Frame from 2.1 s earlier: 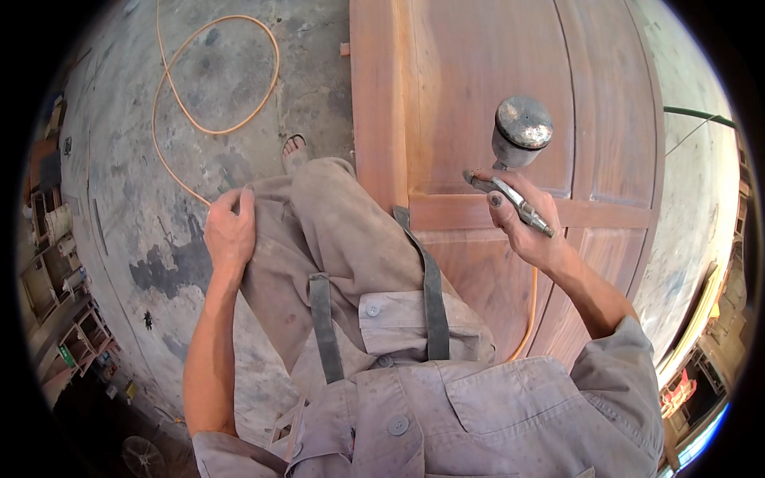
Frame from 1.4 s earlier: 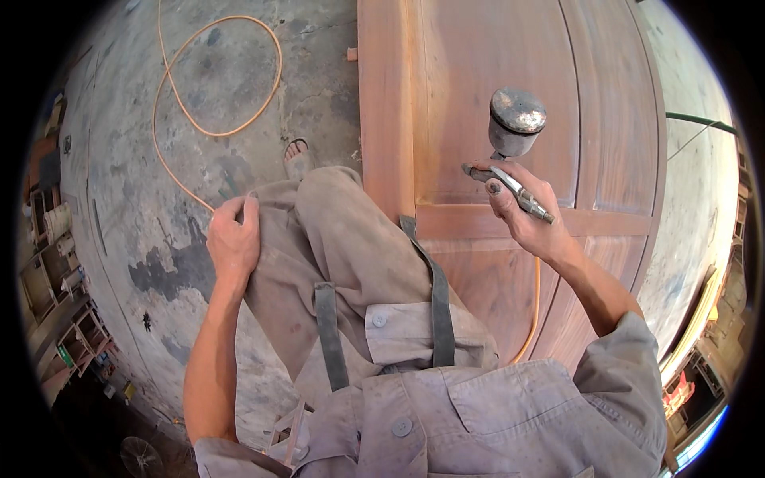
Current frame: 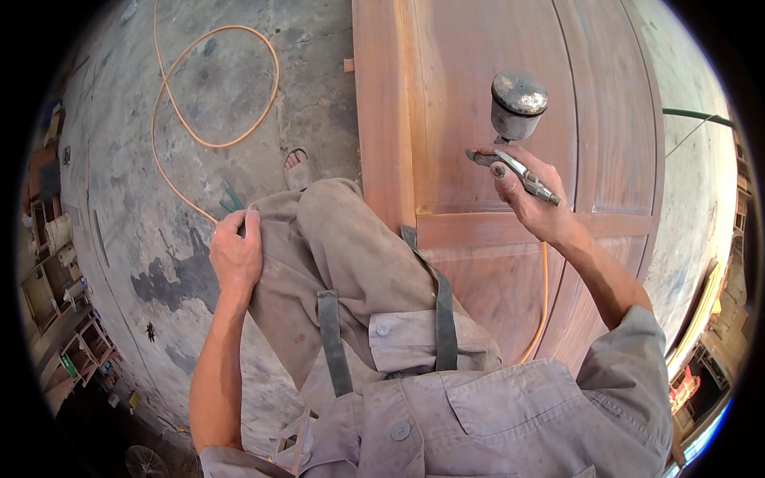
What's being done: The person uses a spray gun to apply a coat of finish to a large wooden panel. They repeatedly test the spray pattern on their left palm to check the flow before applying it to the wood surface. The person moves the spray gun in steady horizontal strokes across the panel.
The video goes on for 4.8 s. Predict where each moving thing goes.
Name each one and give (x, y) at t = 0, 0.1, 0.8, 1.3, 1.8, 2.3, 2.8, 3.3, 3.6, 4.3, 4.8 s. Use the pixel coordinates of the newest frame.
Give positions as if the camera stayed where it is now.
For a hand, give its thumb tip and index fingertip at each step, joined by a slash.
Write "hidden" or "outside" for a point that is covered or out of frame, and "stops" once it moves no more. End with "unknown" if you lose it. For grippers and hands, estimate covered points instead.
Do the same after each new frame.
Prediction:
metal spray gun with paint cup: (512, 136) (515, 125) (528, 200) (530, 174) (519, 217) (504, 198) (505, 205) (503, 174) (501, 134) (498, 64) (515, 117)
left hand: (253, 209)/(250, 214) (253, 209)/(250, 213) (253, 206)/(249, 214) (254, 206)/(250, 215) (252, 206)/(249, 214) (252, 205)/(248, 212) (252, 206)/(250, 210) (255, 208)/(251, 212) (255, 209)/(252, 214) (305, 132)/(312, 133) (342, 63)/(348, 79)
right hand: (496, 170)/(485, 153) (498, 158)/(487, 143) (510, 234)/(498, 213) (511, 209)/(499, 190) (506, 252)/(496, 232) (498, 234)/(484, 216) (499, 241)/(486, 222) (494, 208)/(482, 194) (492, 164)/(478, 157) (480, 92)/(468, 87) (502, 150)/(488, 136)

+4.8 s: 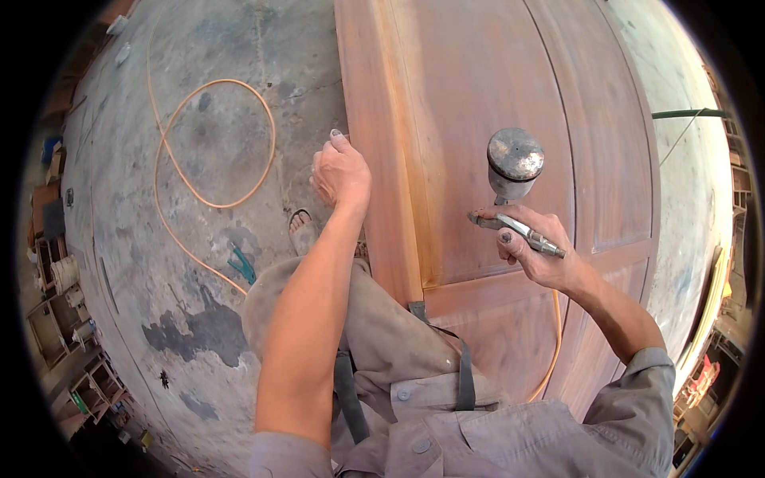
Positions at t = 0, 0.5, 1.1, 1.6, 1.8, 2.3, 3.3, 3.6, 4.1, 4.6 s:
metal spray gun with paint cup: (510, 194) (499, 132) (503, 143) (505, 151) (503, 129) (508, 117) (513, 145) (510, 117) (518, 152) (515, 139)
right hand: (499, 232)/(485, 214) (485, 168)/(473, 158) (490, 183)/(479, 167) (497, 186)/(482, 177) (493, 161)/(479, 154) (498, 149)/(483, 140) (504, 176)/(489, 169) (500, 147)/(485, 140) (509, 187)/(495, 174) (504, 173)/(489, 162)

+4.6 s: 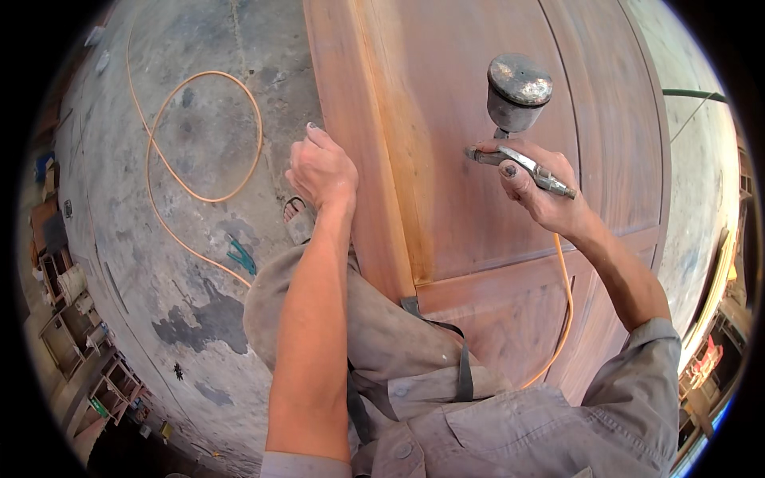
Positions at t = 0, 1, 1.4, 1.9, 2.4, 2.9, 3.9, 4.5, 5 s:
metal spray gun with paint cup: (513, 127) (526, 174) (522, 205) (520, 212) (520, 224) (520, 228) (530, 176) (521, 146) (510, 94)
right hand: (500, 167)/(483, 152) (511, 219)/(498, 197) (512, 247)/(497, 224) (511, 253)/(497, 230) (511, 265)/(497, 242) (512, 269)/(498, 251) (516, 221)/(502, 199) (509, 185)/(494, 172) (497, 127)/(479, 115)

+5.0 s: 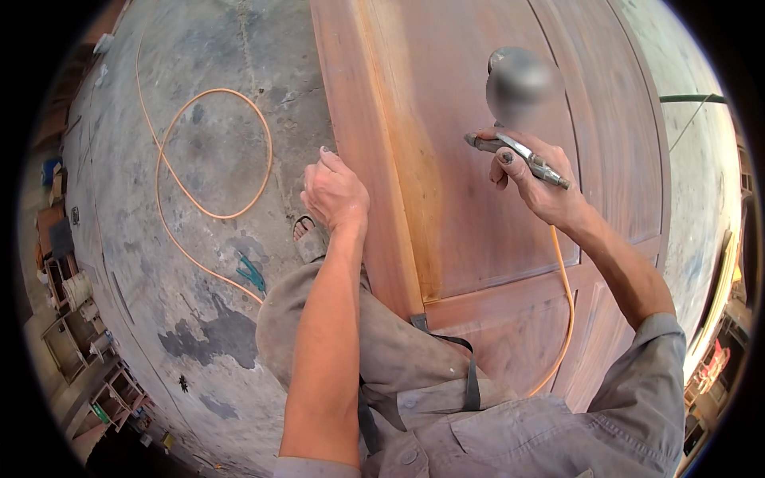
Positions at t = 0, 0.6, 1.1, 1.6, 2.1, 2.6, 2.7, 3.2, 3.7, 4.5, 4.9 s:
metal spray gun with paint cup: (512, 119) (511, 133) (508, 136) (517, 169) (518, 183) (499, 183) (500, 189) (502, 203) (500, 206) (487, 122) (472, 79)
right hand: (499, 152)/(482, 141) (498, 172)/(483, 158) (496, 175)/(480, 161) (507, 211)/(493, 192) (504, 222)/(492, 201) (488, 230)/(476, 206) (489, 235)/(477, 212) (492, 247)/(480, 223) (489, 250)/(475, 226) (476, 161)/(461, 150) (461, 113)/(447, 108)

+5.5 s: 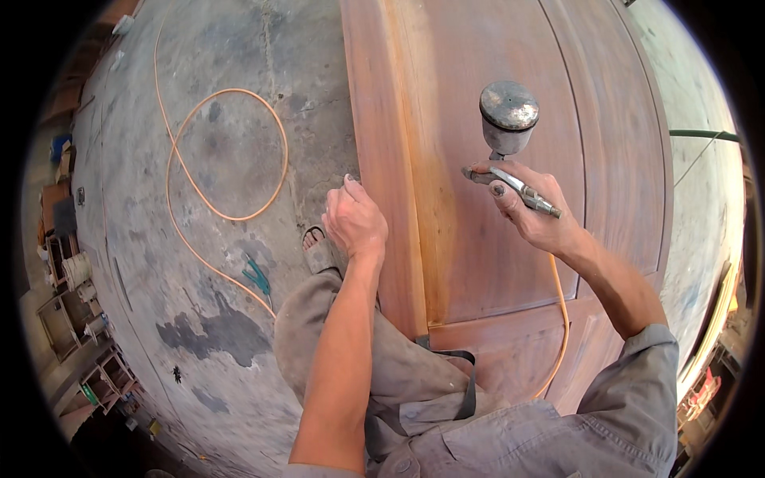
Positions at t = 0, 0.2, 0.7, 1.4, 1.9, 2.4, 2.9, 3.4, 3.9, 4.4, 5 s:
metal spray gun with paint cup: (504, 148) (503, 152) (500, 110) (504, 118) (516, 113) (521, 134) (520, 96) (527, 137) (523, 129) (526, 138) (527, 90)
right hand: (492, 184)/(479, 171) (491, 187)/(478, 176) (482, 143)/(473, 134) (491, 147)/(480, 144) (502, 140)/(490, 135) (510, 163)/(495, 157) (505, 119)/(490, 118) (516, 165)/(499, 156) (512, 157)/(496, 152) (515, 169)/(499, 163) (506, 116)/(494, 113)

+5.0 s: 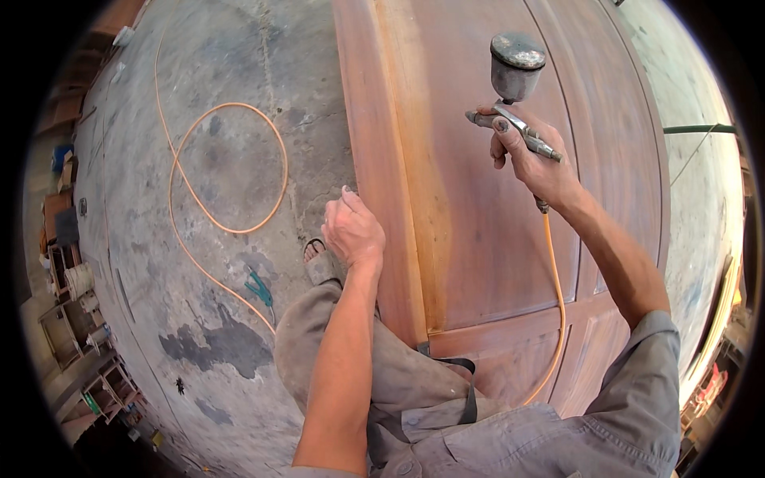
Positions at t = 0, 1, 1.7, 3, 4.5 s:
metal spray gun with paint cup: (513, 97) (282, 359) (276, 443) outside outside
left hand: (347, 192)/(354, 204) (315, 440)/(299, 458) outside (181, 472)/(171, 439) (201, 458)/(207, 424)
right hand: (493, 124)/(482, 121) (308, 399)/(267, 378) (318, 454)/(287, 450) outside outside

